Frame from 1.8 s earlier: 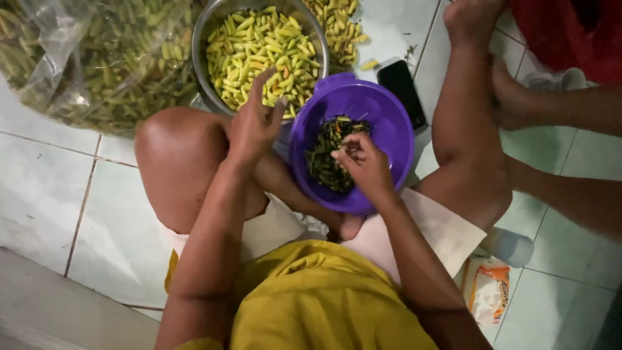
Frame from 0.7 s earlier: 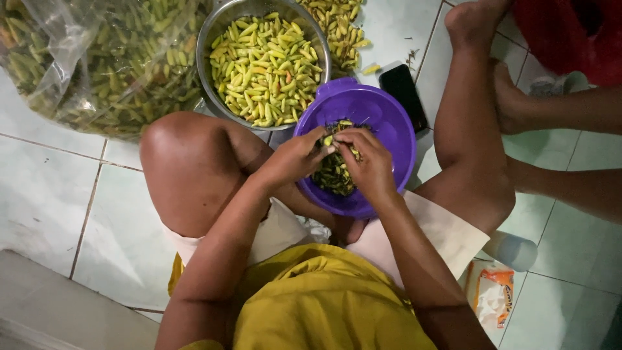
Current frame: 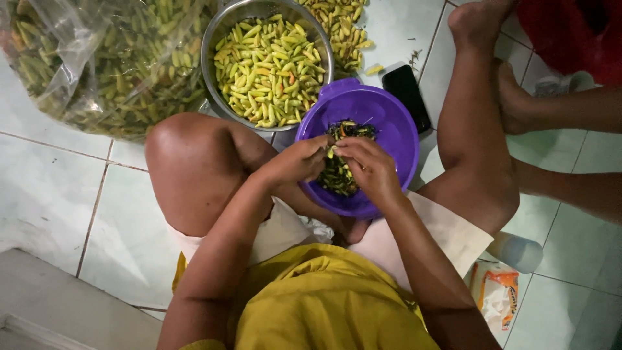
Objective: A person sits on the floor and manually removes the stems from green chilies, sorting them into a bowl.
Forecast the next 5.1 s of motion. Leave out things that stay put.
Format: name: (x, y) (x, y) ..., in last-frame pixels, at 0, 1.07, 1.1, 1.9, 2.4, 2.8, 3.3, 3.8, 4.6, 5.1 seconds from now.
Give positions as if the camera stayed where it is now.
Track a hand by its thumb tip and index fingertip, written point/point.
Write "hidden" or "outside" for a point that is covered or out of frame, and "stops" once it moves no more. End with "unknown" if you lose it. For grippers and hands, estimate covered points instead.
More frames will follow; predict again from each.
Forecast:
green chili: (330, 152) (315, 121) (314, 121) hidden hidden hidden hidden hidden hidden hidden
green chili: hidden hidden hidden (365, 157) (339, 138) (357, 136) hidden hidden hidden hidden
left hand: (324, 150)/(334, 140) (307, 121)/(317, 117) (305, 119)/(315, 116) (273, 96)/(260, 67) (335, 145)/(342, 130) (331, 152)/(337, 134) (325, 173)/(340, 155) (333, 163)/(332, 159) (314, 129)/(318, 124) (282, 103)/(289, 90)
right hand: (345, 153)/(337, 148) (366, 150)/(366, 132) (363, 153)/(360, 139) (365, 159)/(367, 152) (346, 137)/(348, 134) (367, 139)/(364, 138) (273, 81)/(270, 72) (295, 74)/(292, 73) (360, 183)/(362, 172) (365, 173)/(366, 156)

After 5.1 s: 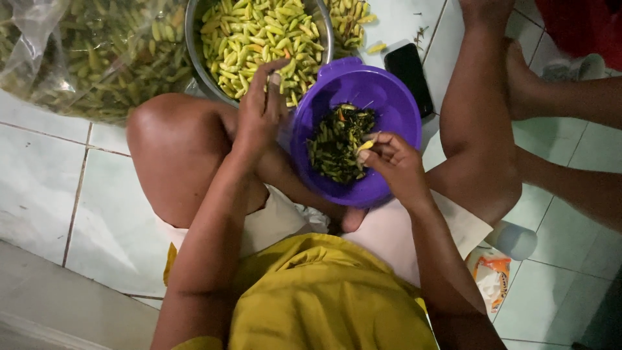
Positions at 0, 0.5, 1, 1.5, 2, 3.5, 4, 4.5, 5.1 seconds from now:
yellowish chili: (366, 146) (358, 127) (350, 141) (351, 157) (314, 105) hidden hidden hidden hidden
green chili: hidden hidden hidden hidden hidden (342, 133) (328, 127) (326, 120) hidden
left hand: (277, 79)/(285, 64) (330, 120)/(339, 104) (344, 143)/(347, 146) (343, 154)/(356, 146) (310, 112)/(313, 99) (339, 133)/(339, 129) (335, 129)/(334, 127) (331, 124)/(333, 120) (342, 141)/(338, 134)
right hand: (366, 157)/(367, 139) (363, 133)/(368, 122) (358, 138)/(360, 133) (371, 158)/(369, 155) (351, 153)/(357, 147) (351, 137)/(349, 134) (365, 138)/(361, 135) (347, 148)/(354, 143) (354, 142)/(354, 133)

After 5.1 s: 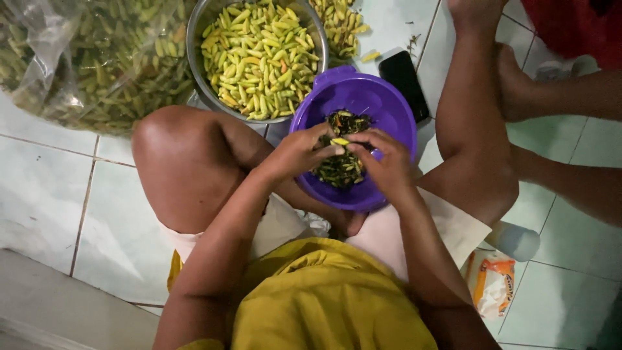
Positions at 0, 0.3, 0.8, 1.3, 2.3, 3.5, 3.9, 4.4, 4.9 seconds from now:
green chili: (340, 141) (337, 145) (337, 157) (322, 133) hidden hidden hidden hidden hidden
green chili: hidden hidden hidden hidden (355, 151) (342, 143) (340, 143) (343, 151) (340, 150)
left hand: (338, 147)/(334, 141) (338, 151)/(337, 142) (324, 167)/(342, 150) (319, 139)/(321, 129) (267, 81)/(240, 46) (332, 140)/(332, 136) (331, 141)/(330, 137) (336, 145)/(335, 145) (330, 144)/(330, 143)
right hand: (350, 148)/(350, 139) (349, 150)/(344, 142) (357, 159)/(355, 153) (331, 154)/(338, 143) (361, 160)/(358, 144) (360, 147)/(356, 137) (344, 150)/(346, 146) (353, 152)/(354, 153) (350, 149)/(349, 148)

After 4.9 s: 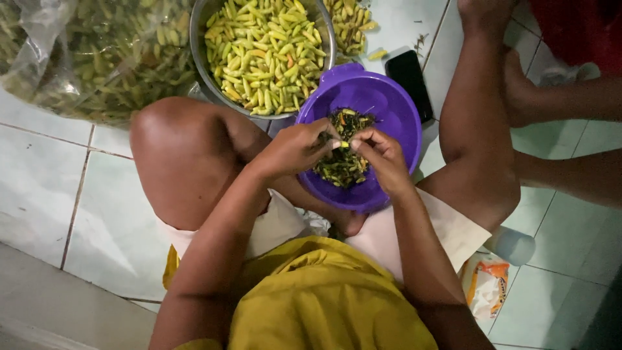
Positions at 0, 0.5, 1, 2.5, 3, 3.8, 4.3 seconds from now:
small thin knife: (321, 142) (314, 133) (312, 129) (325, 142) (324, 139) stops
green chili: (344, 144) (337, 135) (336, 134) hidden hidden hidden hidden
left hand: (334, 138)/(333, 137) (327, 130)/(326, 127) (326, 129)/(328, 126) (336, 146)/(338, 134) (329, 164)/(333, 149) (328, 148)/(333, 139) (334, 139)/(335, 138)
right hand: (353, 144)/(352, 142) (338, 140)/(336, 129) (323, 154)/(327, 143) (363, 132)/(365, 122) (337, 114)/(343, 103) (368, 167)/(360, 152) (331, 172)/(344, 138)

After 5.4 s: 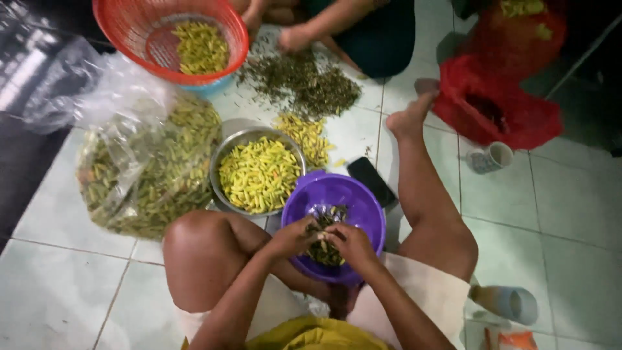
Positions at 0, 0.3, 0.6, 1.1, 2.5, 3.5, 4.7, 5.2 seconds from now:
purple plastic bowl: (333, 227) (333, 227) (333, 227) (333, 227) (370, 229) (343, 232) (342, 226) (342, 226)
small thin knife: hidden hidden hidden hidden hidden hidden (282, 205) (299, 209)
left hand: (321, 234)/(316, 230) (322, 232)/(320, 230) (318, 235)/(318, 239) (308, 226)/(310, 228) (267, 192)/(281, 200) (267, 194)/(279, 202) (292, 197)/(297, 205) (309, 200)/(312, 207)
right hand: (329, 238)/(325, 232) (332, 235)/(332, 232) (331, 246)/(330, 245) (344, 242)/(343, 235) (406, 232)/(410, 234) (386, 239)/(392, 241) (346, 249)/(345, 241) (333, 214)/(333, 212)

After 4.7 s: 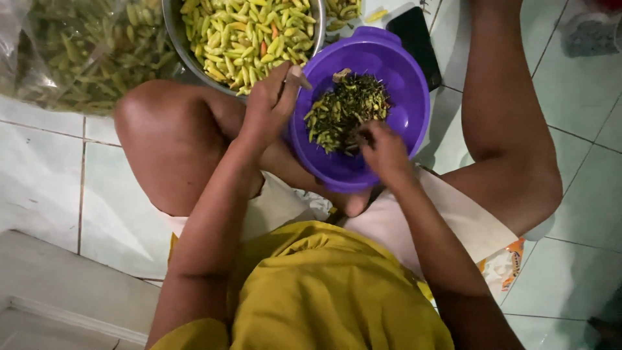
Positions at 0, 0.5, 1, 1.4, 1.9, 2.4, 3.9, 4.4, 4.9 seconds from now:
small thin knife: (282, 87) (308, 95) (288, 84) (285, 88) (297, 97) (305, 102) hidden (301, 109) (306, 112)
green chili: hidden hidden hidden hidden hidden (375, 129) (346, 131) (332, 100) (332, 108)
left hand: (297, 75)/(304, 87) (325, 83)/(328, 92) (294, 75)/(316, 75) (300, 79)/(313, 81) (305, 81)/(323, 86) (317, 89)/(326, 88) (337, 123)/(343, 106) (318, 96)/(332, 98) (320, 102)/(329, 111)
right hand: (362, 142)/(362, 130) (357, 105)/(357, 99) (336, 117)/(334, 101) (365, 156)/(346, 145) (377, 128)/(385, 112) (371, 140)/(377, 123) (345, 133)/(353, 129) (389, 119)/(387, 105) (353, 121)/(359, 115)

